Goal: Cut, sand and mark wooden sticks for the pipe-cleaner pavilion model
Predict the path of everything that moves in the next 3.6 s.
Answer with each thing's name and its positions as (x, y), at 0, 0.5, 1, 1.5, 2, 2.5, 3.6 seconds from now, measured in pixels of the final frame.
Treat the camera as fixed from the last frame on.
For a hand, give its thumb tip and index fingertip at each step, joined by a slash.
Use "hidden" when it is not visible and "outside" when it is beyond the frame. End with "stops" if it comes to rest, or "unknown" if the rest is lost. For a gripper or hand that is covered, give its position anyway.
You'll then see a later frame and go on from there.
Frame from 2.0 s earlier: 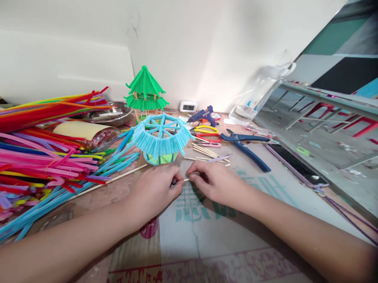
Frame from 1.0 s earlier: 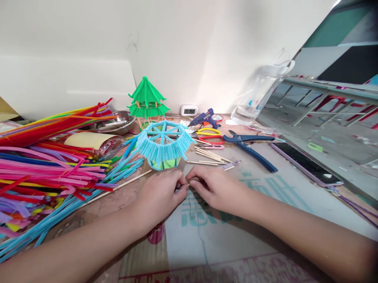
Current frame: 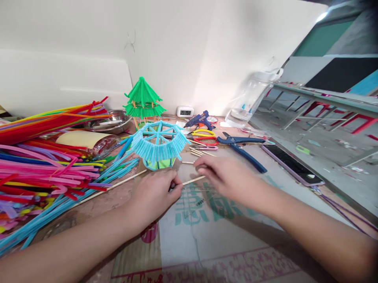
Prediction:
long wooden stick: (193, 181) (200, 178) (202, 178) (200, 180) (201, 180) (196, 178) (223, 173)
left hand: (178, 185)/(178, 189) (178, 185)/(178, 189) (180, 186)/(179, 190) (179, 186)/(178, 189) (178, 184)/(178, 188) (176, 181)/(177, 183) (186, 207)/(192, 201)
right hand: (202, 168)/(195, 168) (188, 137)/(185, 135) (199, 209)/(215, 217) (214, 210)/(207, 216) (203, 224)/(195, 196) (207, 179)/(204, 168) (210, 168)/(208, 166)

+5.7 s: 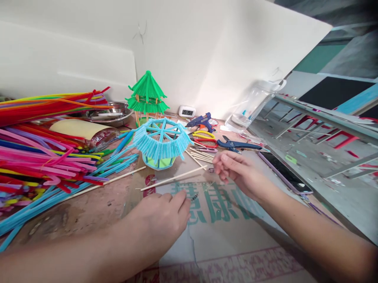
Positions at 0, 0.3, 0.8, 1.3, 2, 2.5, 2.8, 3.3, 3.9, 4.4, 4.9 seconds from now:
long wooden stick: (174, 178) (172, 181) (196, 180) (196, 182) (197, 182) (200, 183) (200, 189) (222, 163) (193, 176) (195, 179) (195, 179)
left hand: (181, 214)/(188, 204) (178, 215)/(187, 206) (178, 216)/(186, 203) (175, 217)/(187, 200) (177, 218)/(186, 200) (174, 218)/(187, 201) (171, 218)/(186, 202) (166, 221)/(187, 202) (172, 220)/(189, 201) (174, 220)/(189, 201) (180, 214)/(187, 202)
right hand: (219, 157)/(216, 164) (199, 177)/(191, 175) (204, 177)/(200, 182) (195, 182)/(182, 184) (199, 180)/(185, 183) (200, 180)/(197, 183) (199, 190)/(197, 186) (222, 176)/(219, 170) (220, 159)/(219, 160) (197, 177)/(187, 179) (198, 182)/(183, 181)

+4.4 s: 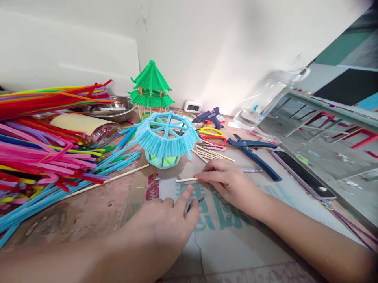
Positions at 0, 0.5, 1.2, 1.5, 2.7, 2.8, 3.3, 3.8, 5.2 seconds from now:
long wooden stick: (202, 179) (203, 180) (202, 180) (202, 180) (214, 180) (214, 180) (211, 180) stops
purple pen: (250, 171) (250, 171) (250, 171) (250, 171) (236, 167) (235, 167) (225, 169) (234, 173) (234, 175)
left hand: (178, 223)/(195, 203) (186, 217)/(193, 204) (181, 214)/(192, 205) (180, 215)/(193, 205) (162, 237)/(190, 205) (164, 234)/(191, 205) (167, 224)/(191, 206) (174, 217)/(188, 207) (173, 221)/(188, 205)

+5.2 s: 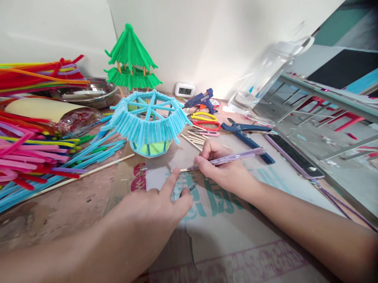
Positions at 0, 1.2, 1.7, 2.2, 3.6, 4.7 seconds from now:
long wooden stick: (201, 167) (200, 167) (200, 168) (200, 167) (203, 166) (168, 16)
purple pen: (227, 160) (226, 159) (226, 160) (226, 159) (208, 145) (208, 145)
left hand: (163, 212)/(180, 194) (161, 211)/(179, 194) (162, 210)/(179, 196) (162, 209)/(179, 194) (169, 168)/(167, 173) (151, 141)/(149, 125)
right hand: (195, 159)/(207, 162) (194, 161)/(207, 163) (194, 161)/(207, 164) (194, 161)/(207, 164) (244, 163)/(244, 168) (150, 22)/(156, 74)

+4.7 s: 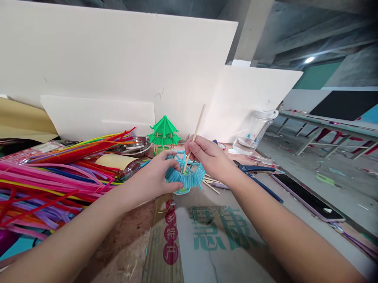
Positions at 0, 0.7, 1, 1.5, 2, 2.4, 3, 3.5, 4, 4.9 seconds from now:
long wooden stick: (194, 138) (193, 138) (191, 137) (185, 136) (187, 133) (186, 134) (186, 131) (185, 134) (186, 132) (196, 135)
left hand: (183, 184)/(181, 174) (184, 183)/(181, 173) (180, 168)/(179, 171) (182, 161)/(184, 163) (184, 162)/(183, 164) (185, 162)/(183, 163) (185, 164)/(184, 164) (184, 163)/(182, 164) (185, 163)/(184, 164) (171, 162)/(173, 155)
right hand: (188, 142)/(189, 154) (186, 146)/(186, 156) (185, 144)/(185, 154) (180, 143)/(182, 154) (180, 144)/(183, 154) (180, 144)/(181, 154) (179, 143)/(181, 154) (180, 145)/(183, 155) (180, 144)/(183, 155) (189, 132)/(190, 146)

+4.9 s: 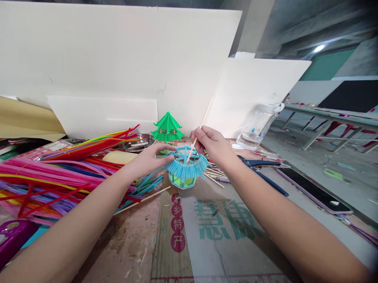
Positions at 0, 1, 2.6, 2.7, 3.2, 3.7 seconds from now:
long wooden stick: (200, 130) (245, 101) hidden hidden hidden outside
green pipe-cleaner pavilion: (168, 131) (168, 131) (222, 114) (223, 118) (226, 119) (235, 122)
left hand: (175, 157)/(177, 151) (162, 140)/(159, 136) (178, 124)/(183, 123) (179, 125)/(188, 124) (183, 122)/(187, 129) (208, 124)/(194, 136)
right hand: (192, 126)/(194, 140) (236, 101)/(226, 118) unknown

